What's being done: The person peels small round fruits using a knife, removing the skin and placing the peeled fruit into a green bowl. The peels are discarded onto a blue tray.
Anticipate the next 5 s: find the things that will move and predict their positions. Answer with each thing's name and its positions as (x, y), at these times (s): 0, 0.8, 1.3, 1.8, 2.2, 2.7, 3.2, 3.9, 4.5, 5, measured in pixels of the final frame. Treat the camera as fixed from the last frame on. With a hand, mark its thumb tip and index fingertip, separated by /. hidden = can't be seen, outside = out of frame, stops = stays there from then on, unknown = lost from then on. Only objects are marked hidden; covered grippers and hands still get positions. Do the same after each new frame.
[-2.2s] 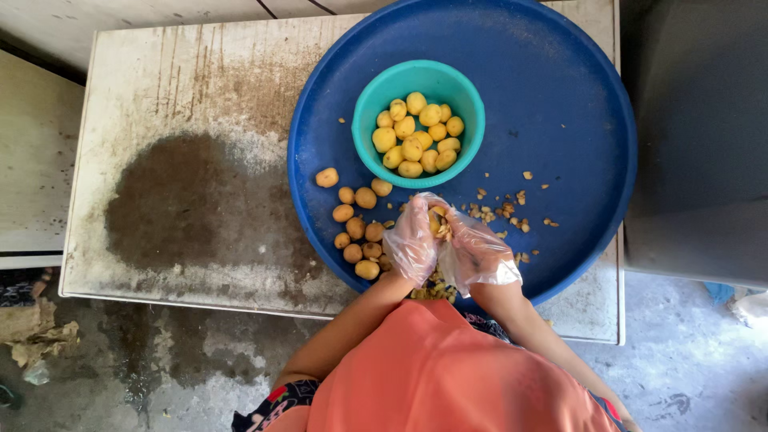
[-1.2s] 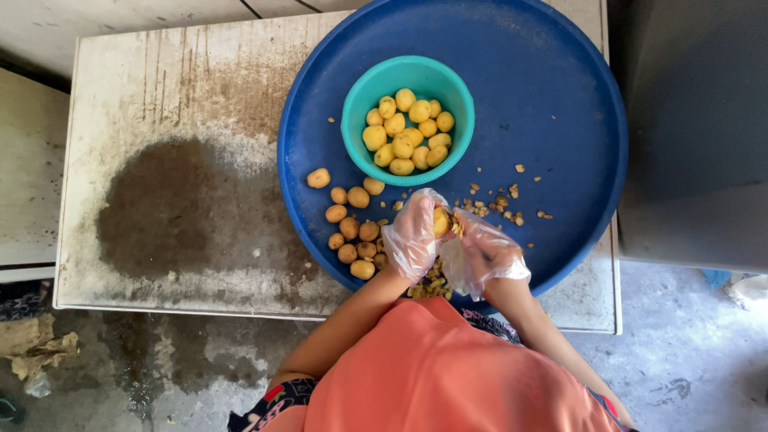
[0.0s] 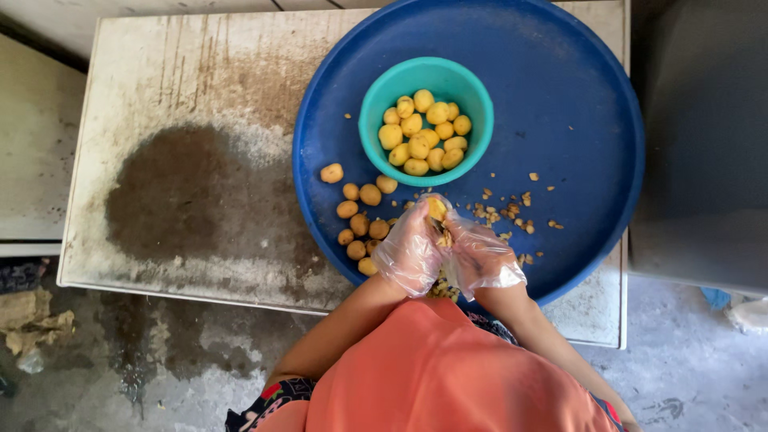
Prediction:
small round yellow fruit: (436, 210) (434, 210) (433, 209) (451, 228) (437, 214) (444, 226) (451, 222) (451, 203) (451, 205) (448, 208)
small dark-handled knife: (443, 229) (437, 226) (437, 223) (450, 211) (443, 229) (457, 227) (470, 219) (463, 227) (460, 231) (456, 222)
left hand: (419, 204)/(441, 203) (416, 205)/(435, 202) (412, 204)/(438, 203) (430, 216)/(451, 214) (418, 212)/(440, 209) (439, 220)/(449, 209) (436, 217)/(458, 220) (442, 208)/(459, 203) (437, 209)/(453, 199) (440, 212)/(450, 215)
right hand: (456, 248)/(452, 219) (453, 248)/(443, 217) (453, 246)/(445, 214) (459, 234)/(459, 210) (459, 250)/(452, 223) (465, 241)/(462, 232) (477, 230)/(473, 208) (474, 243)/(470, 211) (471, 245)/(464, 217) (468, 241)/(464, 216)

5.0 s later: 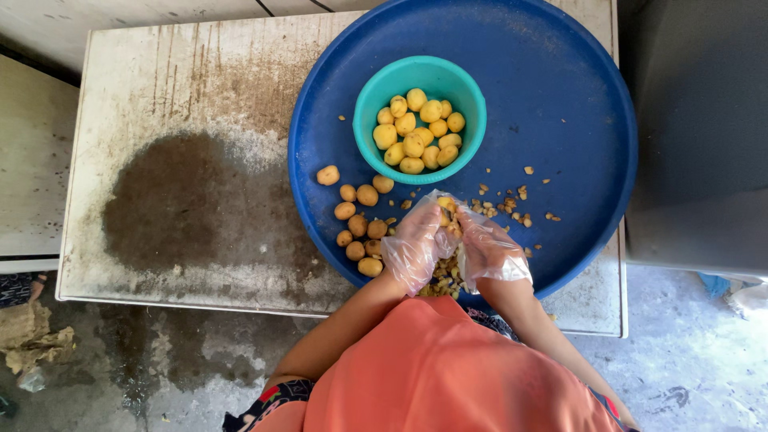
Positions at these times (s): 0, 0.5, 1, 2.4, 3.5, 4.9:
small round yellow fruit: (445, 208) (459, 221) (448, 209) (449, 205) (466, 222) (466, 241)
small dark-handled knife: (454, 221) (470, 216) (459, 223) (463, 226) (484, 213) (472, 217)
left hand: (437, 212)/(448, 214) (452, 222)/(460, 207) (447, 220)/(450, 202) (434, 211)/(455, 198) (458, 217)/(470, 214) (441, 242)/(468, 243)
right hand: (467, 239)/(462, 214) (479, 233)/(475, 214) (470, 241)/(465, 219) (475, 243)/(467, 218) (492, 227)/(493, 206) (486, 235)/(480, 212)

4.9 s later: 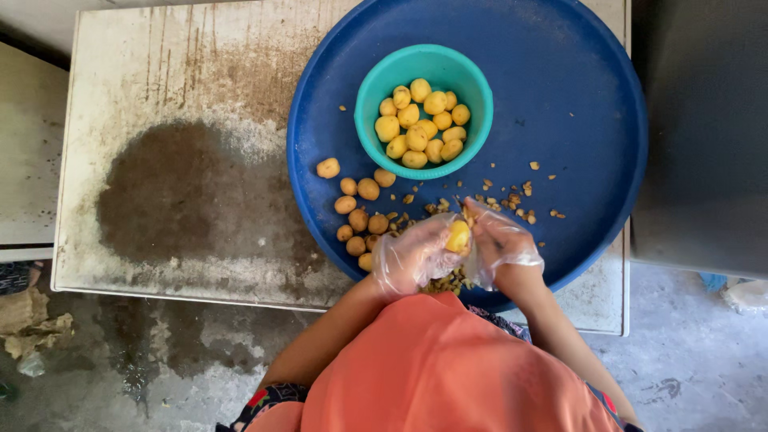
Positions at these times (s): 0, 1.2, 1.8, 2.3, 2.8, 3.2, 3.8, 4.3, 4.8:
small round yellow fruit: (457, 236) (434, 223) (434, 173) (430, 139) stops
small round tan fruit: (344, 204) (344, 204) (344, 204) (367, 207) (389, 210) (405, 212) (422, 223) (441, 241) (404, 222)
small dark-handled knife: (464, 212) (462, 235) (476, 235) (499, 240) (512, 255) (489, 249) (481, 262) (487, 236) (506, 227)
left hand: (431, 238)/(459, 239) (422, 221)/(440, 211) (423, 187)/(419, 160) (347, 196)/(341, 182) (376, 200)/(377, 200) (407, 223)/(401, 199) (403, 212)/(433, 222) (447, 249)/(450, 241) (409, 219)/(418, 227)
right hand: (478, 230)/(473, 207) (467, 247)/(462, 242) (481, 247)/(479, 223) (511, 249)/(506, 252) (517, 251)/(520, 238) (506, 251)/(504, 245) (488, 256)/(456, 229) (490, 239)/(472, 217) (518, 220)/(481, 203)

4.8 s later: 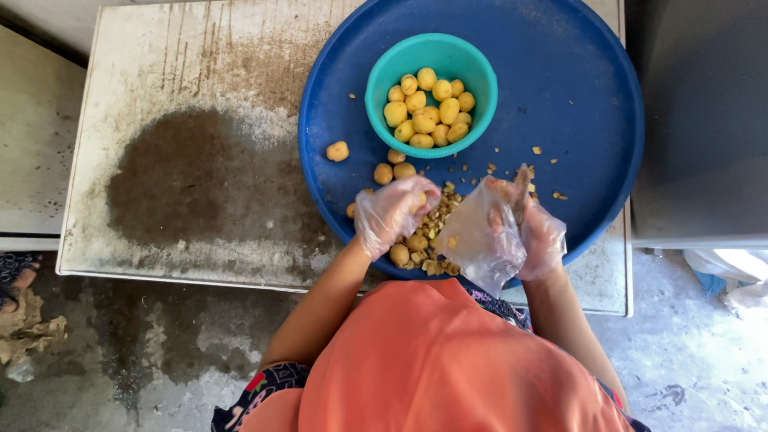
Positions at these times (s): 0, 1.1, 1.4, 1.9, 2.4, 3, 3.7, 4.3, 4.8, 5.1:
small round tan fruit: (419, 199) (425, 206) (428, 203) (411, 192) (393, 180) hidden hidden hidden hidden hidden
small dark-handled knife: (521, 204) (484, 257) (491, 260) (471, 228) (527, 184) (467, 183) (433, 208) stops
left hand: (426, 192)/(433, 204) (427, 190)/(432, 187) (431, 188)/(436, 185) (427, 179)/(429, 175) (379, 175)/(395, 158) (440, 211)/(434, 199) (494, 237)/(494, 218) (508, 261)/(511, 241) (447, 172)/(437, 145) (445, 170)/(440, 166)
right hand: (532, 198)/(495, 184) (510, 248)/(468, 238) (500, 250)/(467, 244) (484, 242)/(477, 253) (541, 176)/(523, 194) (481, 191)/(483, 186) (486, 191)/(490, 172) (474, 191)/(468, 160) (485, 189)/(473, 169) (481, 188)/(460, 195)

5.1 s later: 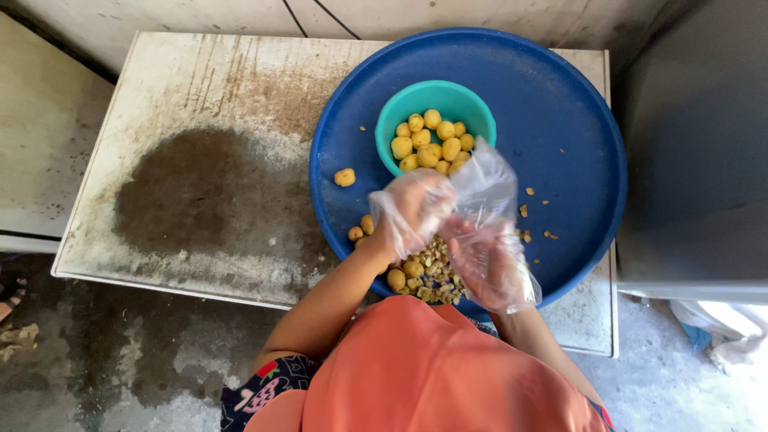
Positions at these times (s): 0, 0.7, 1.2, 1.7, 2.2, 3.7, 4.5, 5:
small dark-handled knife: (452, 223) (452, 223) (452, 223) (452, 223) (452, 223) (452, 223) (452, 223) (493, 207)
left hand: (456, 196)/(450, 192) (477, 249)/(477, 240) (468, 243)/(463, 237) (479, 269)/(487, 251) (485, 268)/(484, 252) (493, 295)/(495, 288) (432, 231)/(432, 232) (422, 228)/(427, 239)
right hand: (484, 218)/(464, 223) (520, 168)/(503, 146) (483, 188)/(493, 164) (466, 203)/(467, 180) (565, 177)/(517, 150) (489, 185)/(507, 162) (504, 224)/(539, 186) (509, 230)/(505, 224)

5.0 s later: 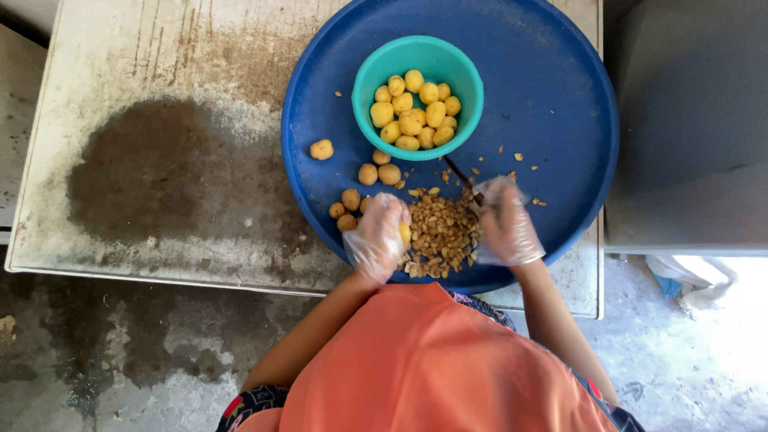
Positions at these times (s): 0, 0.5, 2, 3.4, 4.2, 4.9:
small round tan fruit: (403, 233) (416, 218) (444, 207) (431, 208) (414, 200) (429, 216)
small dark-handled knife: (469, 185) (447, 218) (455, 216) (460, 201) (416, 224) (435, 211)
left hand: (397, 203)/(402, 215) (422, 227)/(420, 196) (431, 200)/(442, 206) (441, 212)/(431, 196) (423, 207)/(411, 193) (429, 209)/(428, 201)
right hand: (487, 201)/(484, 194) (472, 231)/(454, 223) (464, 242)/(457, 228) (457, 233)/(451, 207) (437, 240)/(429, 215) (452, 226)/(444, 202)

